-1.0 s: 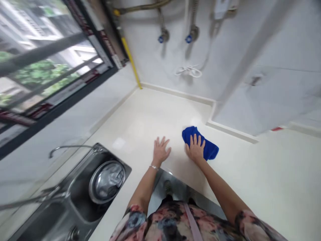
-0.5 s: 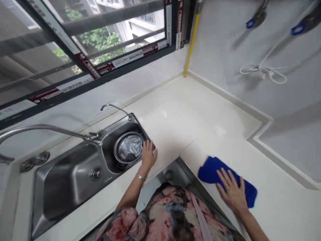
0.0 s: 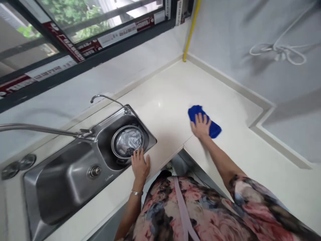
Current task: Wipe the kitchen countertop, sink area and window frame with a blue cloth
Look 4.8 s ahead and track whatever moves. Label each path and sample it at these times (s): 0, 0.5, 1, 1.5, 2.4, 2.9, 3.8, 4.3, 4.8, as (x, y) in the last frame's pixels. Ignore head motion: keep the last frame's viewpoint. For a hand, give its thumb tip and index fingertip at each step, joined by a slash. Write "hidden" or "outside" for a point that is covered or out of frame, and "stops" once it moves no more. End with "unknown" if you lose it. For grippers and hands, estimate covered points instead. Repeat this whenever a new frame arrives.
blue cloth: (204, 121) (178, 143) (241, 181) (225, 159) (247, 102) (216, 119) (229, 146) (208, 150) (259, 165)
left hand: (147, 155)/(142, 149) (157, 140)/(153, 132) (172, 112)/(169, 105) unknown
right hand: (192, 122)/(196, 115) (172, 151)/(170, 141) (231, 180)/(236, 172) (214, 160)/(220, 150) (240, 101)/(244, 96) (205, 120)/(210, 113) (218, 143)/(224, 136) (198, 154)/(200, 143) (248, 159)/(259, 156)

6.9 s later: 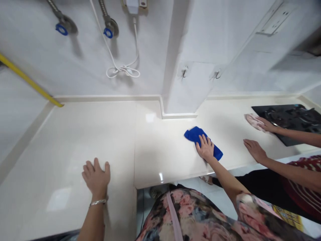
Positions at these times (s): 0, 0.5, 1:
blue cloth: (203, 142) (184, 129) (195, 121)
right hand: (198, 143)/(200, 136) (175, 126)/(178, 122) (194, 114)/(197, 114)

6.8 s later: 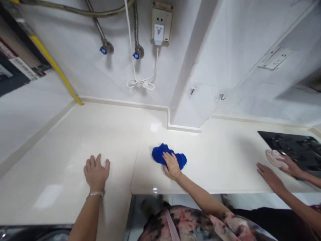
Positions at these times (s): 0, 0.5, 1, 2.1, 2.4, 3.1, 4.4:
blue cloth: (169, 157) (209, 163) (138, 171) (113, 186) (133, 194) (102, 182) outside
left hand: (106, 161)/(99, 156) (105, 173)/(100, 165) (88, 185)/(75, 179) (88, 189)/(79, 181) (87, 218)/(84, 205) outside unknown
right hand: (165, 165)/(161, 156) (203, 163)/(205, 156) (134, 186)/(132, 172) (107, 202)/(105, 189) (136, 205)/(129, 197) (97, 196)/(94, 184) outside

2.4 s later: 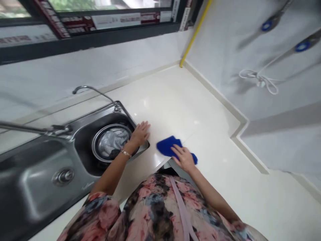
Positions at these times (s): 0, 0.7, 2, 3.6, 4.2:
blue cloth: (176, 149) (163, 123) (98, 209) (136, 107) (127, 102)
left hand: (148, 134)/(149, 125) (100, 189)/(93, 182) outside outside outside
right hand: (174, 156)/(171, 148) (157, 128)/(158, 120) (94, 233)/(86, 219) (132, 108)/(128, 104) (120, 101)/(117, 97)

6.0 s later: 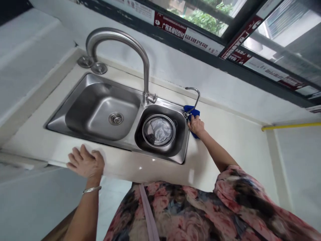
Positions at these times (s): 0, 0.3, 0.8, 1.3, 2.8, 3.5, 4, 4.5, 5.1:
blue cloth: (192, 119) (190, 129) (187, 167) (206, 122) (196, 131) (198, 124) (196, 149) (203, 142) (204, 140)
right hand: (189, 122)/(191, 119) (185, 133)/(188, 129) (181, 163)/(182, 161) (203, 121)/(206, 115) (190, 129)/(190, 124) (193, 123)/(191, 117) (192, 145)/(189, 139) (210, 138)/(202, 133) (200, 137)/(204, 128)

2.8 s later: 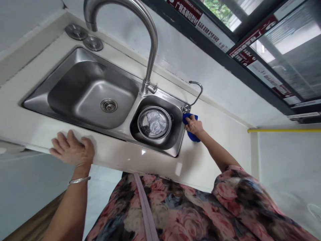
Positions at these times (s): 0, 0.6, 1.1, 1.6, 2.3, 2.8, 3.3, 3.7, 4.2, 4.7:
blue cloth: (191, 127) (193, 121) (189, 144) (198, 138) (198, 136) (195, 138) (190, 133) (195, 123) (195, 122) (194, 128)
right hand: (186, 125)/(186, 120) (189, 119)/(187, 113) (186, 140)/(184, 134) (205, 135)/(198, 129) (195, 133)/(199, 125) (194, 128)/(191, 126) (185, 126)/(186, 120) (190, 114)/(189, 109) (190, 114)/(189, 109) (188, 122)/(186, 117)

